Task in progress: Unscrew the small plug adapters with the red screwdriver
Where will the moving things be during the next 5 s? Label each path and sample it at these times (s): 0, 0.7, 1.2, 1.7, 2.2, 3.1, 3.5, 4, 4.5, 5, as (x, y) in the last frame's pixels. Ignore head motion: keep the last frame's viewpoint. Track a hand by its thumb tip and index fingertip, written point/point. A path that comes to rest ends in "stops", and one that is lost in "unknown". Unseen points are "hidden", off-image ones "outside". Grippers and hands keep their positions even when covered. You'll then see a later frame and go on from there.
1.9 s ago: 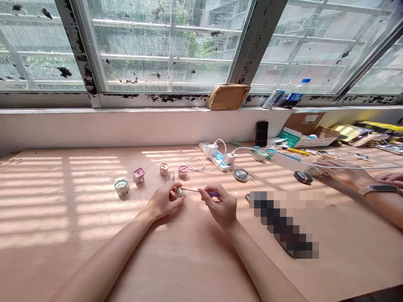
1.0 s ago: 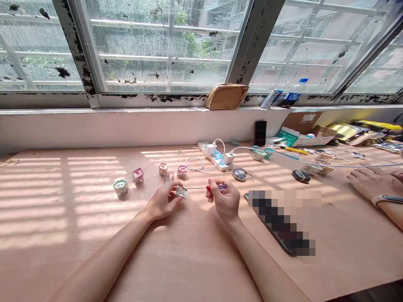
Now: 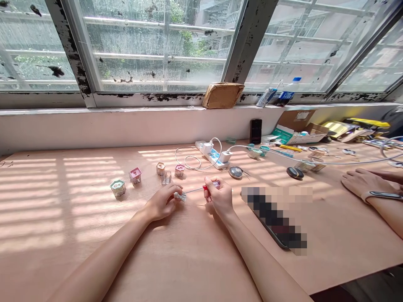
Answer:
left hand: (175, 200)/(182, 197) (178, 199)/(183, 196) (178, 200)/(183, 197) (176, 202)/(183, 198) (178, 201)/(184, 195) (182, 204)/(182, 204) (180, 204)/(180, 204) (179, 204)/(181, 204) (178, 204)/(178, 204) (176, 203)/(177, 202)
right hand: (203, 176)/(209, 186) (204, 176)/(209, 186) (205, 176)/(210, 186) (204, 177)/(208, 188) (203, 177)/(207, 187) (201, 179)/(204, 187) (198, 181)/(201, 188) (198, 182)/(201, 189) (198, 182)/(201, 189) (199, 179)/(201, 185)

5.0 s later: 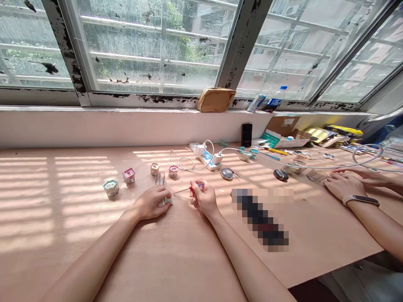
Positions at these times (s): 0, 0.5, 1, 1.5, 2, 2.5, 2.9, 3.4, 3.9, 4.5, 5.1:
small clear plug adapter: (166, 200) (167, 200) (168, 198) (168, 196) (168, 196) (168, 196) (168, 196) (169, 196) (168, 195) (166, 189) (165, 189)
left hand: (169, 203)/(170, 202) (170, 203)/(170, 202) (169, 200)/(169, 199) (169, 199)/(169, 196) (170, 199)/(168, 197) (169, 199)/(169, 197) (170, 198)/(169, 196) (170, 198)/(169, 196) (170, 198)/(169, 196) (166, 191)/(164, 190) (166, 192)/(165, 190)

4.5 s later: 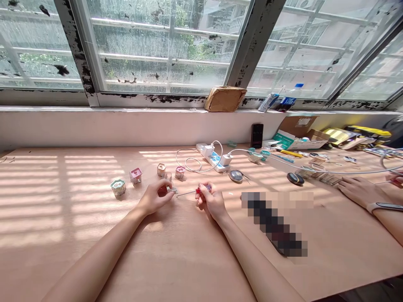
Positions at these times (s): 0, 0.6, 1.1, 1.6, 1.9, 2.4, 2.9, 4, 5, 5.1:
small clear plug adapter: (173, 190) (172, 191) (175, 196) (177, 202) stops
left hand: (173, 192)/(171, 191) (173, 193)/(172, 191) (175, 199)/(176, 197) (177, 204)/(178, 202) stops
right hand: (199, 183)/(200, 188) (200, 181)/(201, 188) (209, 177)/(208, 189) (203, 179)/(206, 188) (202, 180)/(204, 187) stops

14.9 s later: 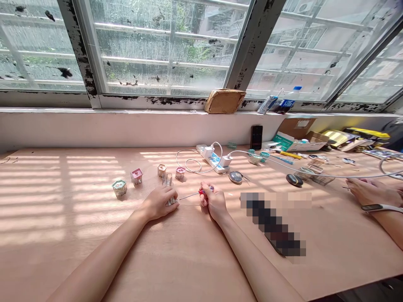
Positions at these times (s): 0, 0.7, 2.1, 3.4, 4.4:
left hand: (177, 203)/(175, 201) (178, 205)/(175, 199) (179, 205)/(183, 194) (178, 205)/(184, 189) (178, 204)/(183, 194)
right hand: (200, 182)/(203, 191) (201, 181)/(204, 191) (199, 182)/(201, 192) (195, 190)/(199, 192) (195, 188)/(200, 194)

